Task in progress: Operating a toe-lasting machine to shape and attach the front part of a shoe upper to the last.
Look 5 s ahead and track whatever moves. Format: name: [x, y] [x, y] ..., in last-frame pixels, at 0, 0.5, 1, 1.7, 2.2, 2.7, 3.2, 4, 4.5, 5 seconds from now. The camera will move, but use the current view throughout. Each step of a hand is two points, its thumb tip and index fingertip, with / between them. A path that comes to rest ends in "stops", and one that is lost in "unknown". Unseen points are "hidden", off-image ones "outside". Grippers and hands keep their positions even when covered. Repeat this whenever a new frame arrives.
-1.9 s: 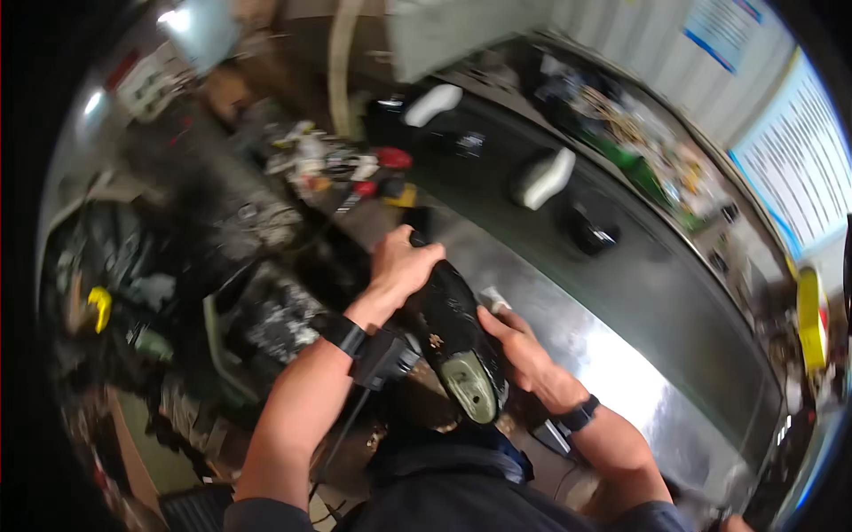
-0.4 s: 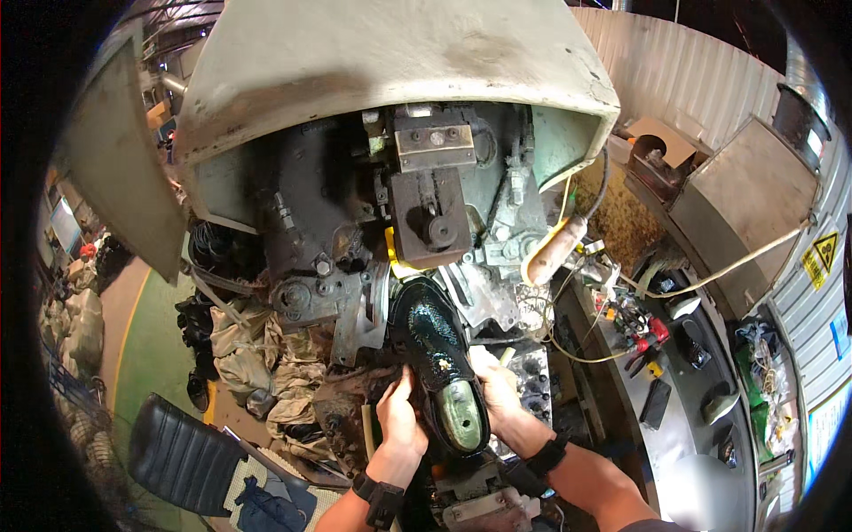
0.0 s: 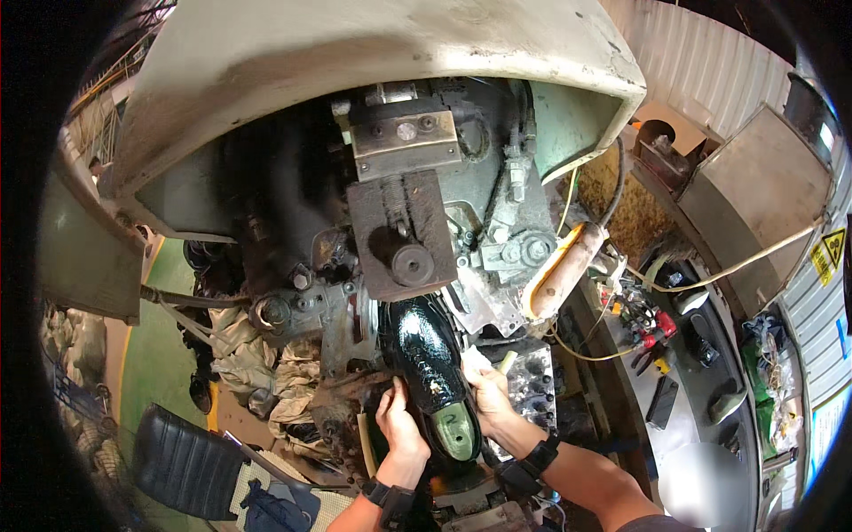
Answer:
black shoe on green last: [431, 372] [430, 380] [435, 377] [432, 376] [436, 390] [436, 390] [436, 390] [436, 390] hidden hidden
black shoe on green last: hidden hidden hidden hidden hidden hidden outside [727, 503] outside hidden
black patent shoe upper: [728, 439] [728, 439] [728, 439] [728, 439] [728, 439] [728, 439] [728, 439] [728, 439] [728, 439] [759, 478]
left hand: [396, 379]/[410, 380] [393, 378]/[405, 378] [393, 371]/[427, 364] [396, 383]/[434, 371] [427, 436]/[416, 426] [418, 486]/[413, 469] [249, 471]/[266, 455] [667, 424]/[658, 419] [665, 490]/[670, 474] [663, 469]/[666, 460]
right hand: [460, 362]/[459, 365] [462, 362]/[452, 356] [479, 366]/[453, 363] [473, 390]/[450, 379] [484, 410]/[489, 400] [527, 395]/[540, 387] outside/[455, 505] [673, 528]/[714, 491] outside [726, 498]/[720, 497]

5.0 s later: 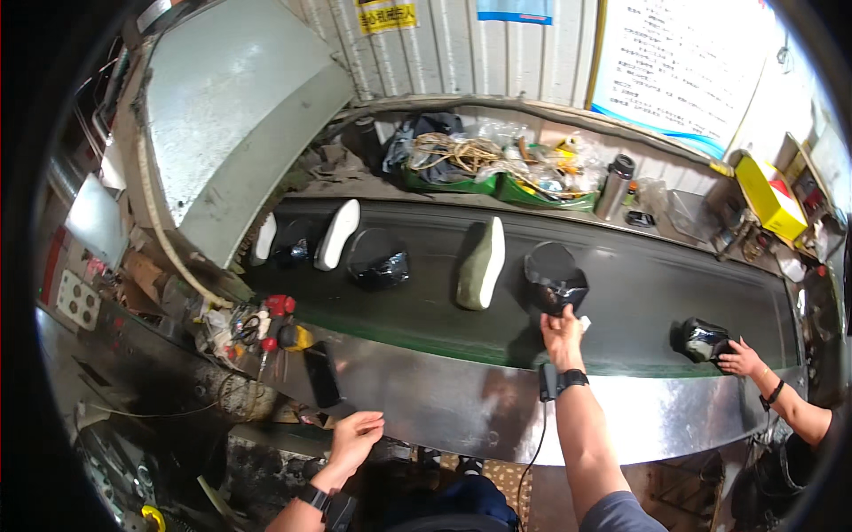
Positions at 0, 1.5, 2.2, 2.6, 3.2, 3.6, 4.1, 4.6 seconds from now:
black patent shoe upper: [555, 278] [467, 427] [431, 469] [411, 442] [447, 426] [470, 435] [489, 405] hidden
green shoe last: [481, 265] [481, 265] [481, 265] [483, 323] [485, 412] [485, 469] [468, 445] hidden
left hand: [382, 431]/[380, 415] [465, 413]/[490, 418] [398, 438]/[418, 443] [383, 405]/[415, 413] [442, 422]/[440, 433] [443, 372]/[469, 386] [473, 355]/[471, 359] [459, 370]/[444, 349]
right hand: [572, 302]/[567, 305] [476, 459]/[503, 430] [456, 498]/[492, 490] [405, 495]/[450, 486] [445, 457]/[458, 427] [479, 509]/[490, 481] [466, 476]/[508, 445] [450, 472]/[482, 438]

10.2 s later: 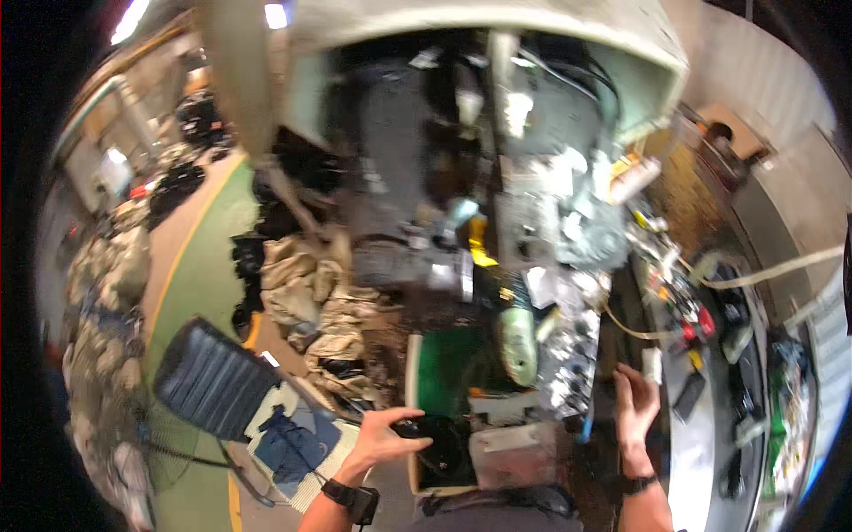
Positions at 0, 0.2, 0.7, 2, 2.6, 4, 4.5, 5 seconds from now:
black shoe on green last: [433, 439] [325, 450] [563, 468] hidden hidden hidden hidden hidden
black patent shoe upper: [733, 476] [733, 476] [733, 476] [733, 476] [723, 527] [750, 530] [740, 511] [746, 500]
left hand: [428, 440]/[421, 412] [308, 380]/[305, 364] [481, 341]/[508, 321] [657, 461]/[654, 452] [710, 459]/[710, 455] outside [764, 490]/[758, 500] [762, 482]/[755, 496]
right hand: [623, 377]/[623, 368] [503, 489]/[506, 427] [527, 520]/[599, 475] outside outside outside outside [723, 518]/[721, 528]

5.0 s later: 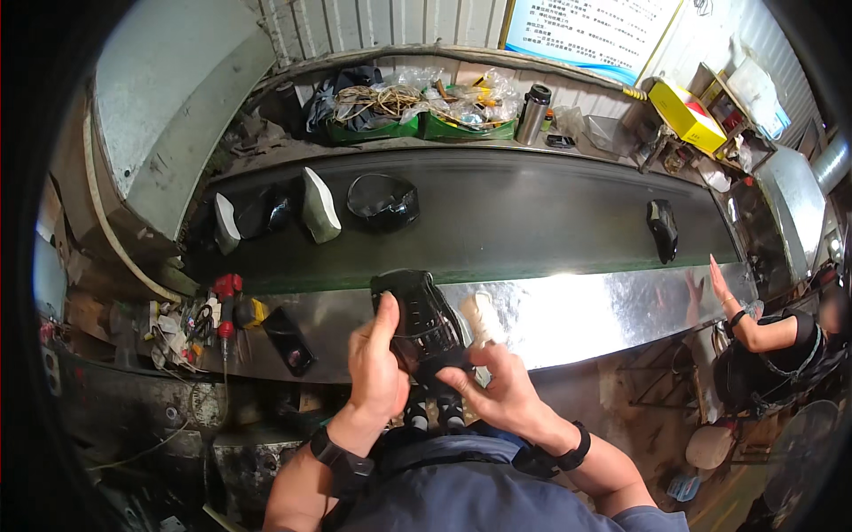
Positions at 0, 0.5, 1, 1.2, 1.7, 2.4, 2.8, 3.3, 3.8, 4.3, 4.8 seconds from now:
black patent shoe upper: [423, 323] [444, 300] [475, 339] [525, 325] [447, 346] [449, 350] [424, 360] [293, 490] outside outside outside
green shoe last: [445, 319] [445, 319] [445, 319] [445, 319] [471, 380] [472, 380] [451, 407] outside outside outside outside
left hand: [390, 296]/[424, 300] [440, 305]/[444, 329] [392, 337]/[365, 343] [323, 279]/[303, 247] [418, 298]/[415, 306] [438, 303]/[412, 302] [393, 305]/[377, 304] [207, 485]/[205, 484] outside outside outside
right hand: [441, 376]/[468, 363] [459, 329]/[459, 314] [517, 361]/[527, 320] [558, 347]/[561, 319] [479, 425]/[464, 406] [469, 405]/[480, 367] [460, 364]/[460, 340] [289, 482]/[287, 478] outside outside outside

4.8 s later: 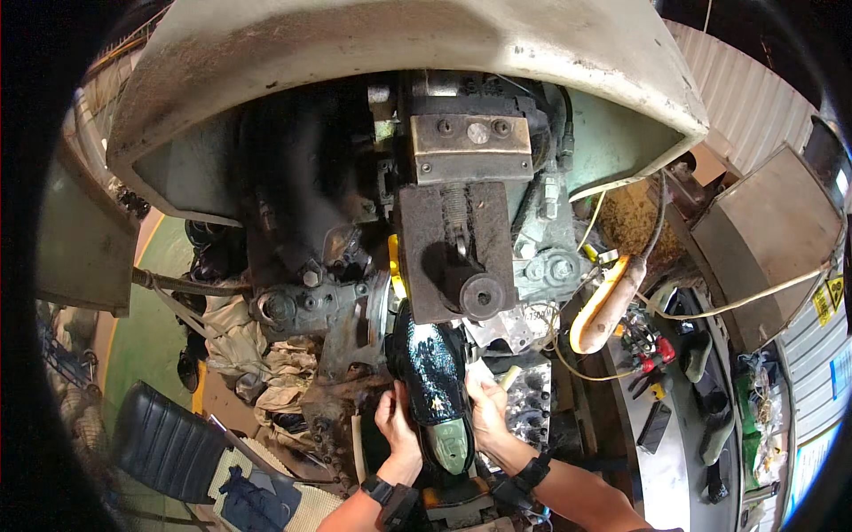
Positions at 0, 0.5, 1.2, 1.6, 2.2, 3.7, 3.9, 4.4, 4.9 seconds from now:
black patent shoe upper: hidden hidden hidden hidden hidden [291, 529] [331, 525] [585, 517] outside
black patent shoe upper: [431, 370] [433, 377] [432, 349] [432, 349] [433, 355] [447, 384] stops
left hand: [394, 385]/[406, 398] [395, 387]/[411, 390] [326, 484]/[323, 483] [313, 463]/[312, 459] [399, 387]/[423, 380] [227, 494]/[239, 468] [256, 468]/[292, 457] [572, 459]/[575, 447] outside/[738, 508]
right hand: [464, 376]/[457, 375] [470, 375]/[457, 372] [556, 447]/[556, 452] [549, 423]/[543, 424] [474, 388]/[458, 371] outside outside outside outside

